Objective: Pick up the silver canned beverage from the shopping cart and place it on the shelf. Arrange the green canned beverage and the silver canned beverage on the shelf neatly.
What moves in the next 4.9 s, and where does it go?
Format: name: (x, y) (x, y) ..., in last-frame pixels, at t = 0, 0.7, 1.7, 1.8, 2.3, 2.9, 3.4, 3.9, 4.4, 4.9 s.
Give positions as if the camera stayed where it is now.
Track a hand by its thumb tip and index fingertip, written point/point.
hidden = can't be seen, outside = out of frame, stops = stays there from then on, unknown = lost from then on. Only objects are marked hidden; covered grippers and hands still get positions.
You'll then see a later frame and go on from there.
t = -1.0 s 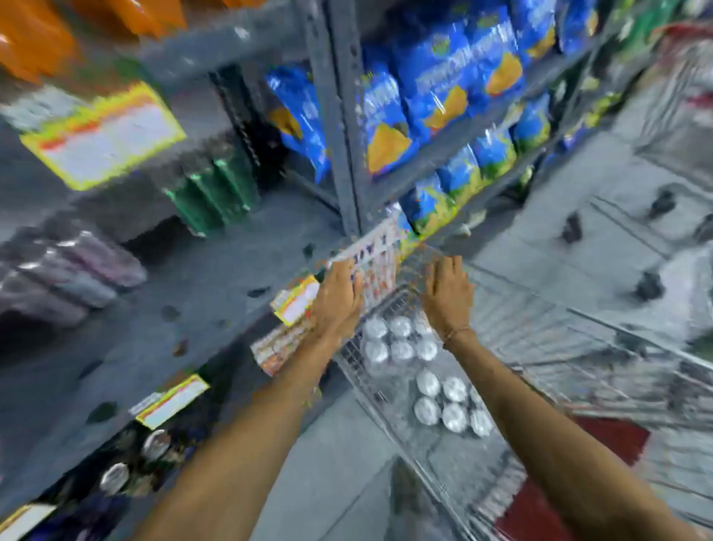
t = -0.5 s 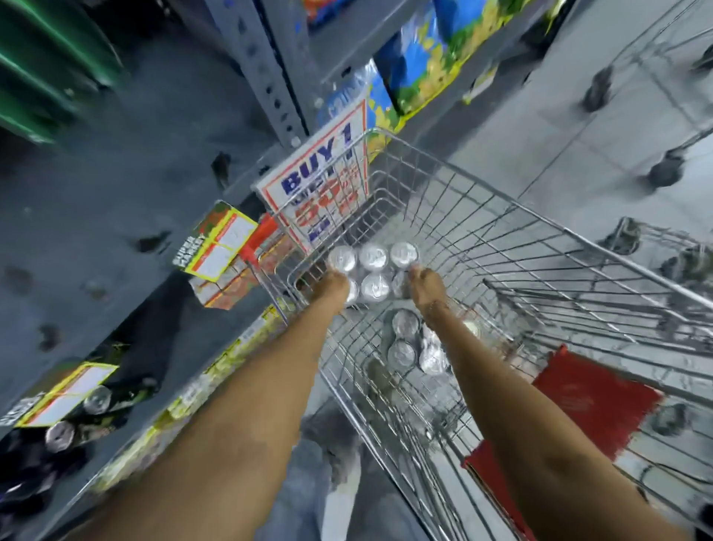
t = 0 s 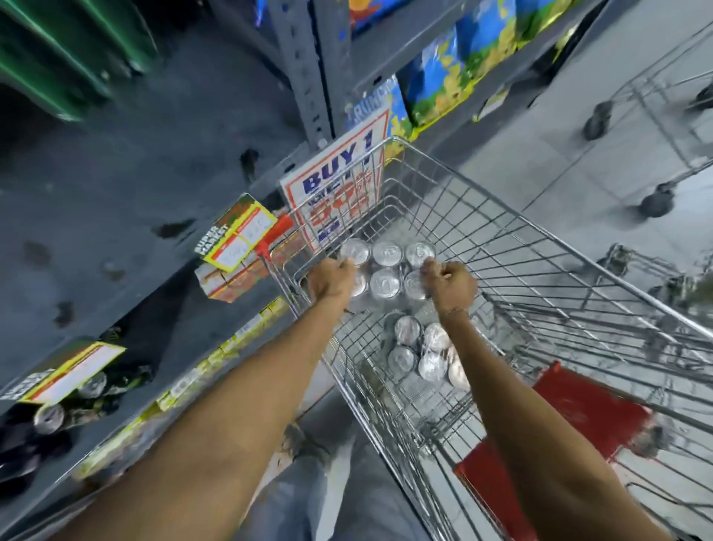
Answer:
six-pack of silver cans: (385, 271) (207, 230) outside outside outside stops
six-pack of green cans: (430, 351) (430, 351) (430, 351) (430, 351) (430, 351) (436, 355) (432, 350) (427, 295) (131, 193) (56, 136)
left hand: (351, 257)/(346, 272) outside/(15, 305) outside outside outside (423, 343)/(402, 322) (414, 343)/(391, 345) (389, 285)/(370, 293) outside/(15, 237) outside
right hand: (430, 259)/(430, 273) (217, 140)/(268, 226) outside outside (30, 284)/outside (493, 366)/(496, 388) (475, 354)/(467, 369) (486, 279)/(483, 300) (159, 64)/(216, 121) (60, 14)/(102, 57)

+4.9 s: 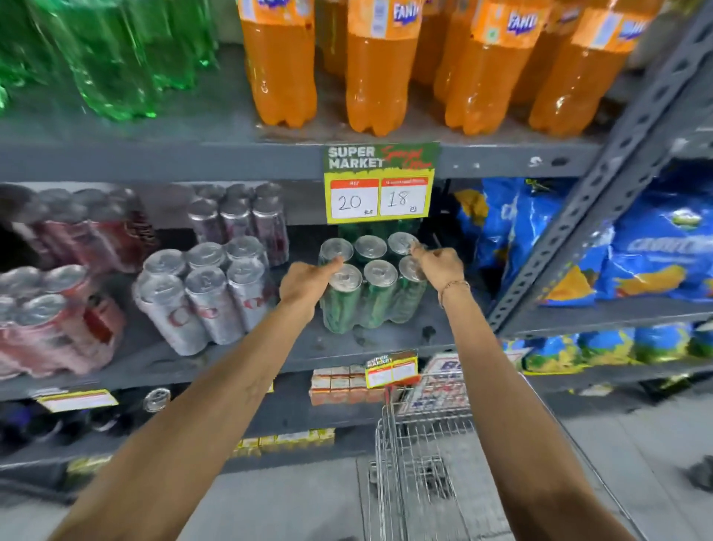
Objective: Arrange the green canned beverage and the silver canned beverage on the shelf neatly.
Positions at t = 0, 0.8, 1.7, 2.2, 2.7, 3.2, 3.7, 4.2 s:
six-pack of silver cans: (206, 293) (206, 293) (206, 293) (206, 293) (206, 293) (243, 287) (255, 293) (260, 300)
six-pack of green cans: (373, 280) (380, 282) (397, 294) stops
left hand: (349, 249)/(335, 277) (331, 279)/(349, 280) (344, 290)/(367, 291) (326, 283)/(326, 273) (121, 282)/(105, 265) (148, 289)/(183, 287) (158, 293)/(187, 295) (155, 303)/(192, 301)
right hand: (414, 246)/(422, 269) (433, 269)/(411, 282) (446, 291)/(422, 297) (468, 272)/(455, 261) (273, 257)/(272, 251) (276, 264)/(252, 271) (285, 275)/(260, 283) (287, 289)/(265, 295)

